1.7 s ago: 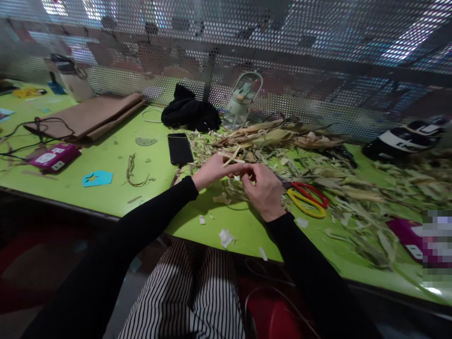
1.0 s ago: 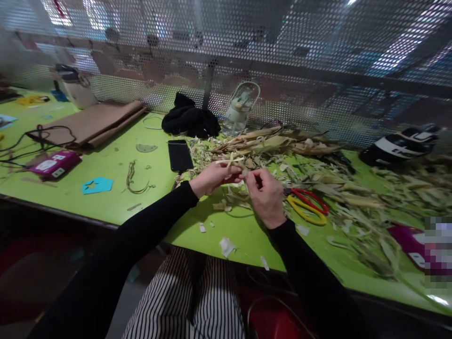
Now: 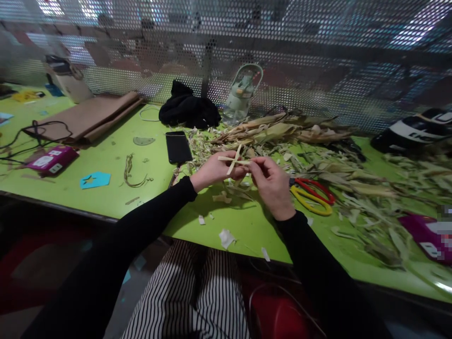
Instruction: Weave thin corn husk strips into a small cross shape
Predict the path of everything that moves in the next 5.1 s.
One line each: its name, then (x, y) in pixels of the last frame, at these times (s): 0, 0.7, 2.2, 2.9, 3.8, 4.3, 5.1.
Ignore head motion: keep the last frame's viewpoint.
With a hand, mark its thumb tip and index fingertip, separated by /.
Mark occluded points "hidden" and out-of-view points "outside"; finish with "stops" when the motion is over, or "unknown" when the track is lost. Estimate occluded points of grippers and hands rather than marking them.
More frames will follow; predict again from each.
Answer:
woven corn husk cross: (235, 161) (236, 162) (236, 173) (231, 164) (229, 165) stops
left hand: (255, 172)/(242, 167) (248, 167)/(244, 172) (250, 173)/(244, 173) (248, 171)/(245, 170) (253, 167)/(248, 170) (247, 164)/(245, 170) (250, 164)/(250, 169)

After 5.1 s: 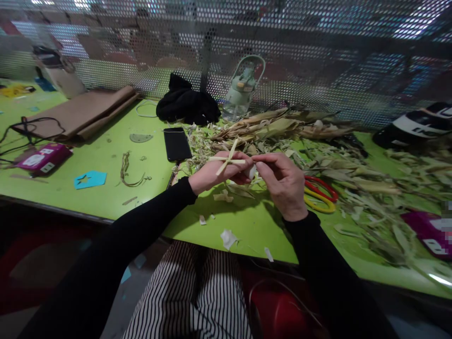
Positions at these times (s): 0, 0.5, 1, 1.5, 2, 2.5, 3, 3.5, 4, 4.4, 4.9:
left hand: (253, 162)/(252, 167) (267, 161)/(250, 161) (261, 159)/(249, 162) (263, 163)/(247, 166) (249, 162)/(248, 167) (255, 160)/(251, 165) (262, 165)/(247, 169) (260, 162)/(246, 169) (264, 164)/(248, 168) (262, 170)/(246, 171) (258, 166)/(249, 168)
right hand: (258, 163)/(251, 160) (256, 161)/(252, 161) (255, 161)/(254, 164) (254, 162)/(251, 165) (252, 168)/(246, 170) (254, 162)/(255, 163) (254, 165)/(253, 163) (253, 169)/(247, 171) (254, 165)/(252, 166) stops

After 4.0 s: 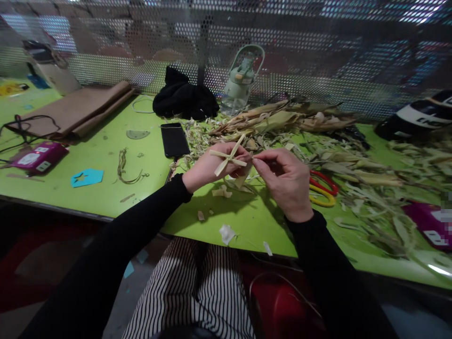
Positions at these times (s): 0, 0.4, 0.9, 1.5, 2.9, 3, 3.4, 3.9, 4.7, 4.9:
left hand: (263, 157)/(247, 163) (261, 164)/(245, 166) (257, 160)/(247, 162) (258, 162)/(249, 165) (260, 167)/(246, 168) (259, 168)/(244, 171) (259, 163)/(249, 165) (257, 162)/(247, 168) (256, 167)/(246, 168) (254, 164)/(249, 165)
right hand: (253, 159)/(251, 160) (250, 163)/(247, 161) (253, 162)/(249, 160) (253, 161)/(252, 161) (254, 167)/(248, 167) (252, 171)/(245, 170) (252, 165)/(250, 161) (253, 164)/(252, 163) (252, 169)/(244, 169) (252, 166)/(249, 163)

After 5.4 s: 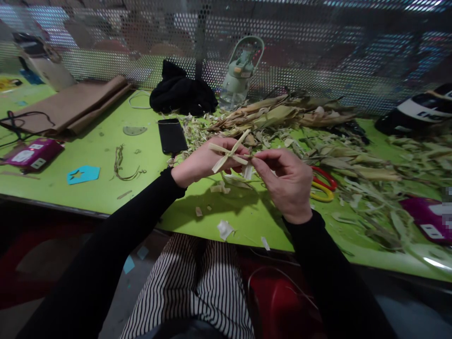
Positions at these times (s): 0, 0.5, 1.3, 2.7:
left hand: (251, 161)/(247, 159) (249, 160)/(245, 158) (250, 172)/(243, 170) (251, 158)/(245, 157)
right hand: (253, 159)/(252, 157) (249, 159)/(248, 159) (245, 163)/(245, 165) (250, 159)/(253, 161)

